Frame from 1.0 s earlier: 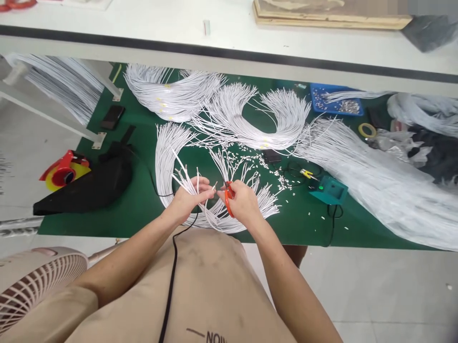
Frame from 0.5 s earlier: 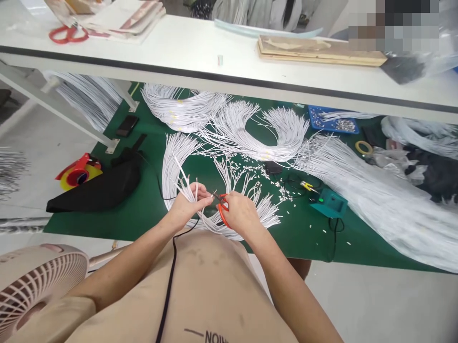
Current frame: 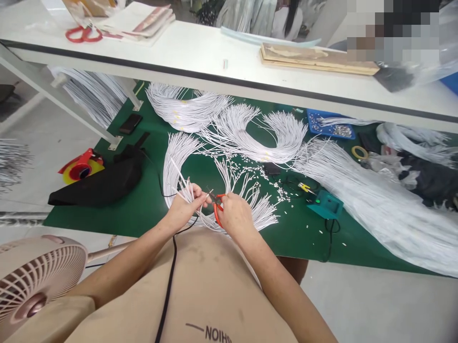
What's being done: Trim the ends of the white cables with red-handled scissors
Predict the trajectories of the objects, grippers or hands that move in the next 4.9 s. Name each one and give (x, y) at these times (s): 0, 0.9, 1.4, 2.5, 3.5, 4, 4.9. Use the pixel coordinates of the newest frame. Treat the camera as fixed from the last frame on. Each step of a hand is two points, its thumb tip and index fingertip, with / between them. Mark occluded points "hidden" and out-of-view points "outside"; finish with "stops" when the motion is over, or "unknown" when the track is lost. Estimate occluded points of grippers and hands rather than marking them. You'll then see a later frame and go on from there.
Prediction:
red-handled scissors: (217, 206) (225, 200) (232, 197) (231, 198) (232, 198) (224, 198) (230, 196)
left hand: (209, 196)/(199, 197) (216, 205)/(204, 200) (214, 197)/(206, 197) (211, 196)/(207, 190) (212, 197)/(209, 191) (214, 197)/(209, 191) (210, 195)/(211, 196)
right hand: (218, 204)/(221, 207) (213, 197)/(211, 196) (217, 193)/(213, 194) (217, 193)/(212, 194) (217, 194)/(213, 193) (214, 193)/(212, 193) (218, 190)/(214, 191)

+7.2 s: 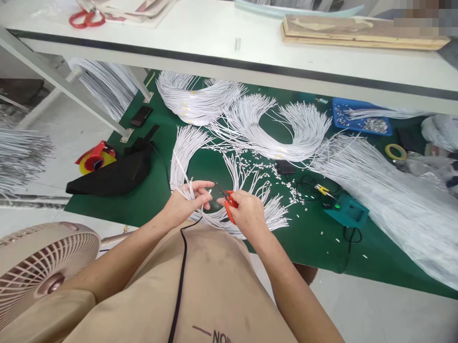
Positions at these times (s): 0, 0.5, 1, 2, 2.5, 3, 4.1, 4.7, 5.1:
red-handled scissors: (228, 202) (245, 191) (225, 189) (220, 196) (217, 198) (216, 198) (227, 190) (231, 184) (211, 185)
small bunch of white cables: (191, 194) (193, 193) (193, 193) (184, 193) (181, 194) (179, 193) (184, 197) (185, 195) (190, 194)
left hand: (213, 195)/(215, 186) (212, 191)/(213, 181) (211, 194)/(213, 181) (206, 191)/(206, 188) (202, 192)/(204, 187) (202, 191)/(202, 187) (206, 193)/(207, 192) (205, 192)/(203, 183) (207, 195)/(208, 182)
right hand: (223, 199)/(227, 206) (236, 181)/(235, 175) (211, 184)/(210, 185) (215, 195)/(222, 202) (218, 196)/(222, 201) (215, 196)/(220, 200) (210, 188)/(210, 192) (222, 175)/(221, 168) (198, 180)/(198, 181)

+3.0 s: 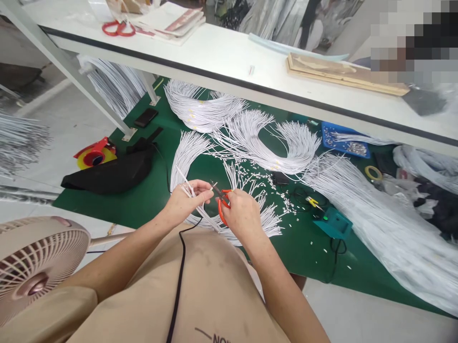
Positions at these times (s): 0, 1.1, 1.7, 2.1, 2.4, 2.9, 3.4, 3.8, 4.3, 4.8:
red-handled scissors: (223, 201) (237, 193) (241, 188) (223, 188) (235, 187) (231, 196) (226, 199) (234, 197) (239, 191) (231, 192)
small bunch of white cables: (192, 193) (198, 197) (196, 196) (203, 194) (201, 194) (202, 196) stops
left hand: (214, 192)/(212, 189) (218, 195)/(217, 194) (216, 193)/(213, 186) (219, 196)/(218, 185) (215, 186)/(213, 179) (222, 190)/(221, 186) (220, 192)/(219, 189) (220, 190)/(221, 189) (221, 193)/(220, 188) (221, 193)/(216, 177)
right hand: (222, 198)/(226, 204) (222, 190)/(221, 194) (234, 179)/(232, 173) (211, 182)/(211, 183) (220, 181)/(218, 186) (225, 194)/(225, 193) (228, 198)/(230, 203) (226, 193)/(227, 197) (225, 187)/(223, 190) (220, 183)/(219, 185)

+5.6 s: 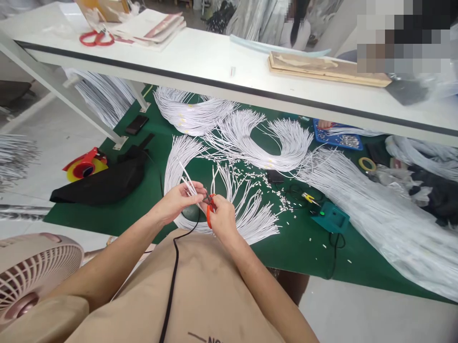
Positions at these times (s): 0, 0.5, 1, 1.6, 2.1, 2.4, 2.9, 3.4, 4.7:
red-handled scissors: (210, 206) (215, 211) (230, 192) (221, 204) (217, 205) (232, 195) (229, 196) (231, 195) (207, 175)
small bunch of white cables: (193, 191) (191, 192) (197, 200) (195, 202) (194, 204) (194, 202) (195, 201) (195, 200) (202, 198)
left hand: (203, 195)/(203, 186) (201, 180)/(205, 179) (214, 197)/(214, 189) (213, 197)/(213, 194) (211, 196)/(210, 196) (211, 197)/(212, 202) (211, 199)/(209, 206) (212, 197)/(207, 207) (222, 205)/(220, 199)
right hand: (204, 203)/(207, 209) (207, 208)/(207, 213) (214, 187)/(213, 188) (218, 200)/(222, 209) (215, 203)/(220, 207) (220, 193)/(215, 190) (217, 193)/(210, 193) (217, 194)/(211, 195) (195, 172)/(196, 173)

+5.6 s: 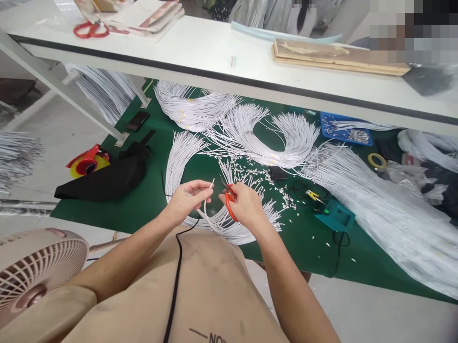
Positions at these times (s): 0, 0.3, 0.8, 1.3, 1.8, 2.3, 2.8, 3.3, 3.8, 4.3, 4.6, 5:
red-handled scissors: (228, 197) (223, 198) (220, 200) (233, 195) (233, 194) (239, 191) (228, 192) (217, 206) (223, 207) (236, 186) (228, 193) (222, 201)
small bunch of white cables: (199, 203) (197, 204) (197, 203) (199, 204) (200, 207) (199, 205) (199, 203) (201, 192) (198, 200) (202, 203) (199, 202) (198, 203)
left hand: (214, 191)/(214, 187) (214, 191)/(214, 189) (213, 191)/(213, 191) (213, 190)/(215, 193) (216, 195)/(214, 201) (215, 196)/(211, 195) (209, 193)/(208, 180) (207, 195)/(208, 189) (204, 183)/(206, 181) (215, 195)/(213, 190) (211, 195)/(211, 188) (213, 194)/(212, 192)
right hand: (223, 194)/(228, 199) (218, 197)/(225, 203) (219, 197)/(224, 202) (221, 192)/(220, 195) (217, 189)/(217, 193) (227, 180)/(222, 189) (225, 186)/(221, 185) (209, 201)/(209, 204) (210, 202)/(211, 206) (221, 179)/(217, 182) (213, 189)/(211, 191) (220, 199)/(224, 206)

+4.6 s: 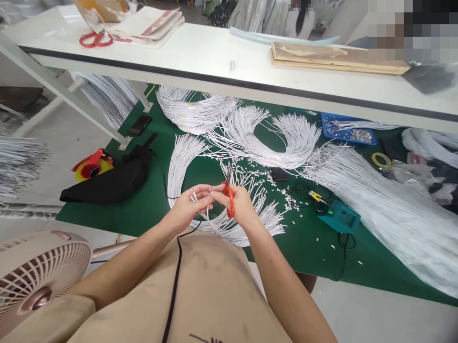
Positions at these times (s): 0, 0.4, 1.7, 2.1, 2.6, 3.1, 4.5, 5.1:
red-handled scissors: (229, 194) (223, 202) (234, 199) (235, 198) (233, 200) (235, 200) (246, 209) (237, 207)
small bunch of white cables: (200, 204) (199, 205) (201, 208) (201, 207) (202, 208) (203, 207) (231, 214) (220, 211)
left hand: (212, 196)/(212, 189) (214, 195)/(213, 193) (215, 198)/(216, 206) (216, 200)/(216, 207) (217, 197)/(214, 195) (213, 192)/(212, 181) (244, 200)/(238, 200) (234, 201)/(230, 198)
right hand: (214, 191)/(212, 192) (221, 201)/(225, 208) (219, 197)/(214, 193) (218, 200)/(219, 200) (217, 196)/(221, 200) (221, 194)/(221, 198) (244, 209)/(246, 212) (236, 205)/(239, 210)

